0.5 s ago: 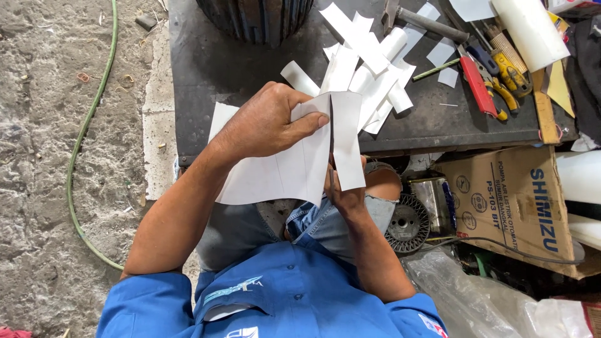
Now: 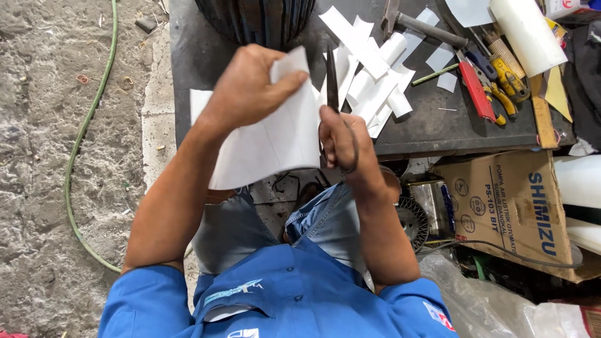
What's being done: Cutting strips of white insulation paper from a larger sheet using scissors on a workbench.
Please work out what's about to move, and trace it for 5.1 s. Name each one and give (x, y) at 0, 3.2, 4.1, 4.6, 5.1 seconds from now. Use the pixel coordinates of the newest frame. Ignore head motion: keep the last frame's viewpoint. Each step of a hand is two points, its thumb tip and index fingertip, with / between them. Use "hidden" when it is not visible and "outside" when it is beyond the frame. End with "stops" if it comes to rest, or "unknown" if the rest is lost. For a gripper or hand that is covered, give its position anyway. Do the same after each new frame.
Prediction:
large metal scissors: (334, 103) (313, 184) (316, 178) stops
white insulation paper sheet: (263, 131) (264, 117) (274, 128) (274, 127) (274, 136)
left hand: (305, 74)/(291, 95) (303, 64)/(301, 25) (319, 80)/(305, 86) (317, 77)/(303, 87) (315, 93)/(302, 100)
right hand: (323, 114)/(321, 143) (298, 193)/(312, 205) (299, 181)/(322, 199) (303, 184)/(320, 198) (307, 193)/(309, 208)

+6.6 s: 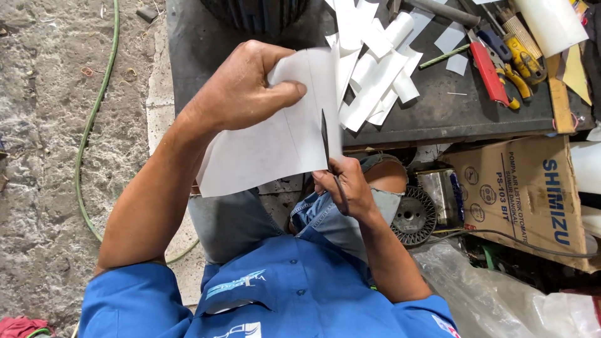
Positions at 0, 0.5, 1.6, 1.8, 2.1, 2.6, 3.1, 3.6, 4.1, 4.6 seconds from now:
large metal scissors: (329, 161) (324, 164) (325, 162) (325, 161) (326, 160) (329, 156) (330, 150) (332, 142) (331, 128) (367, 57)
white insulation paper sheet: (277, 130) (271, 133) (270, 139) (269, 140) (271, 143) (275, 144) (277, 147) (275, 152) (271, 139) (256, 126)
white paper strip: hidden hidden hidden hidden hidden hidden hidden (342, 127) (349, 113) (402, 121)
left hand: (301, 84)/(280, 97) (300, 91)/(277, 100) (304, 98)/(275, 104) (307, 101)/(276, 106) (308, 105)/(276, 108) (308, 110)/(314, 107) (310, 115)/(318, 116) (312, 115)/(314, 121) (310, 102)/(308, 109) (284, 77)/(271, 87)
right hand: (314, 172)/(316, 185) (307, 170)/(312, 183) (307, 169)/(325, 182) (308, 172)/(323, 179) (309, 166)/(326, 179) (317, 163)/(330, 177) (317, 156)/(326, 173) (319, 140)/(324, 162) (314, 121)/(315, 147) (350, 82)/(368, 98)

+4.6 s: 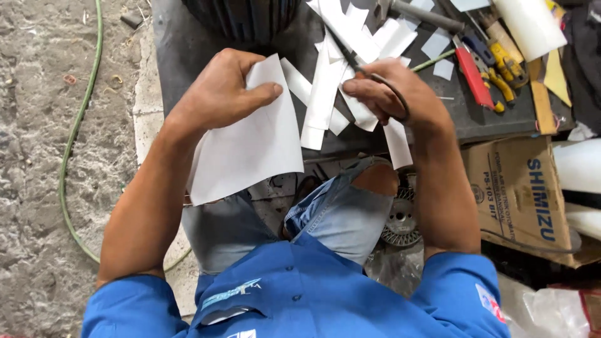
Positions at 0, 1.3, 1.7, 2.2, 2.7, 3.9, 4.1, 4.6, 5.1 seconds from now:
large metal scissors: (358, 66) (335, 134) (349, 143) (331, 152) (299, 185) stops
white insulation paper sheet: (249, 136) (248, 129) (260, 130) (247, 132) (236, 92) (253, 100) (256, 101) (254, 102) (253, 106)
white paper strip: (395, 131) (339, 99) stops
left hand: (275, 86)/(263, 96) (287, 88)/(263, 70) (284, 94)/(268, 80) (285, 85)/(242, 105) (262, 27)/(259, 21) unknown
right hand: (342, 91)/(360, 106) (295, 149)/(314, 149) (301, 155)/(318, 147) (298, 170)/(308, 167) (285, 206)/(302, 205) (287, 200)/(298, 206) (287, 199)/(298, 206) (286, 199)/(298, 207) (287, 197)/(308, 209)

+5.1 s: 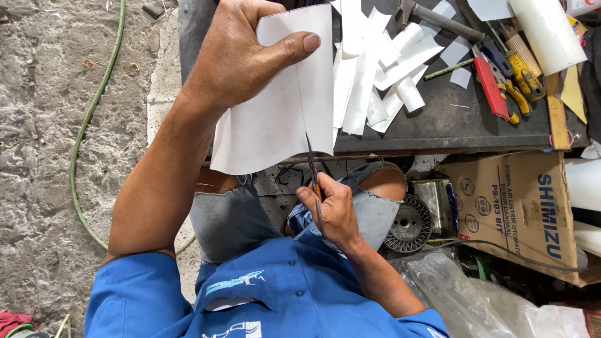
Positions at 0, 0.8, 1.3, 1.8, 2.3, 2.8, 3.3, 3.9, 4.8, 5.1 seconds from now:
large metal scissors: (313, 177) (321, 172) (325, 172) (327, 170) (330, 164) (338, 162) (344, 159) (347, 161) (339, 136) (337, 133)
white insulation paper sheet: (276, 94) (289, 104) (293, 113) (298, 120) (302, 127) (305, 122) (293, 136) (291, 144) (291, 144) (286, 143)
left hand: (320, 38)/(305, 33) (340, 53)/(304, 76) (342, 66)/(329, 76) (348, 81)/(329, 93) (351, 89)/(338, 95) (326, 79)/(313, 86) (334, 86)/(309, 86) (331, 84)/(314, 92) (327, 84)/(311, 94) (324, 84)/(308, 92)
right hand: (298, 189)/(317, 204) (304, 180)/(328, 199) (306, 178)/(330, 198) (308, 174)/(325, 192) (309, 171)/(327, 188) (317, 166)/(330, 183) (329, 169)/(329, 179) (328, 174)/(317, 166) (322, 155)/(322, 164) (324, 154)/(328, 165)

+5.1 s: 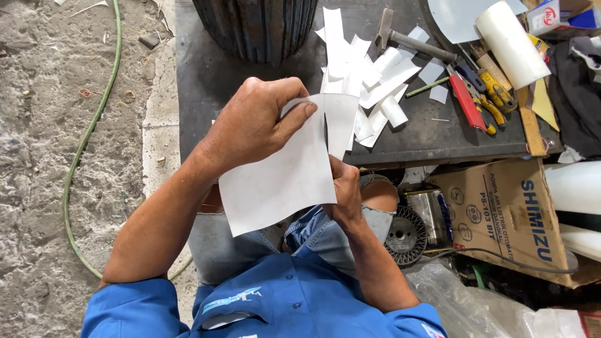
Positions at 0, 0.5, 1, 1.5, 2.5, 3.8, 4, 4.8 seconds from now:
large metal scissors: (329, 150) (327, 145) (326, 135) (320, 115) (503, 91) hidden hidden (528, 62)
white insulation paper sheet: (282, 161) (279, 164) (276, 164) (275, 156) (485, 73) (461, 62) stops
roll of white insulation paper: (513, 45) (513, 45) (513, 45) (513, 45) (513, 45) (513, 45) (520, 25) (508, 42)
white paper strip: hidden hidden (334, 115) (327, 100) (325, 89) hidden hidden hidden
pile of white paper strips: (363, 83) (363, 83) (363, 83) (363, 83) (363, 83) (359, 69) (352, 67) (341, 86)
left hand: (314, 107)/(300, 115) (305, 101)/(302, 112) (306, 99)/(303, 109) (303, 85)/(298, 97) (331, 122)/(324, 89) (336, 113)/(316, 76) (361, 142)/(347, 90) (367, 115)/(349, 70)
right hand: (317, 170)/(322, 181) (314, 158)/(315, 175) (310, 148)/(313, 166) (300, 135)/(309, 155) (514, 63)/(494, 66) (407, 71)/(417, 72) (531, 31)/(550, 31) (505, 74)/(545, 59)

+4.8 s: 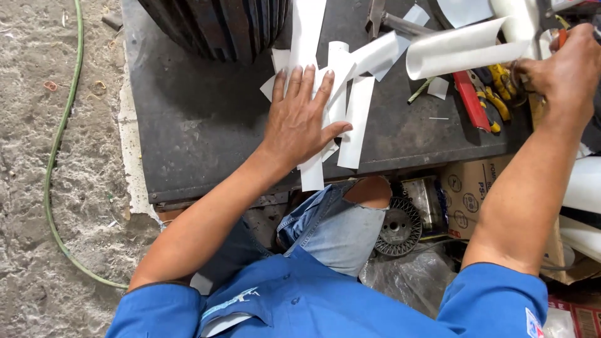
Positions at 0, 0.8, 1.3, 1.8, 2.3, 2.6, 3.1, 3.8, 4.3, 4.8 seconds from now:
large metal scissors: (542, 47) (337, 163) (355, 121) (347, 91) (297, 173) (331, 167) (338, 183) (321, 176) (376, 144) (317, 168)
roll of white insulation paper: (521, 23) (279, 135) (186, 167) (181, 168) (225, 176) (246, 199) (245, 320) (221, 260) (248, 208) (197, 211)
pile of white paper strips: (321, 92) (328, 102) (315, 111) (296, 108) (290, 130) stops
left hand: (352, 124)/(330, 71) (289, 148)/(276, 99) (222, 157)/(217, 123) (198, 147)/(215, 119) (274, 156)/(261, 126) (259, 169)/(271, 144) (284, 239)/(271, 195) (276, 219)/(276, 220) (239, 206)/(280, 183) (210, 163)/(216, 136)
right hand: (515, 61)/(563, 44) (306, 176)/(340, 153) (342, 142)/(368, 140) (338, 108)/(360, 110) (261, 202)/(301, 171) (290, 202)/(311, 169) (309, 215)/(317, 183) (295, 209)/(300, 185) (325, 171)/(337, 158) (271, 187)/(275, 174)

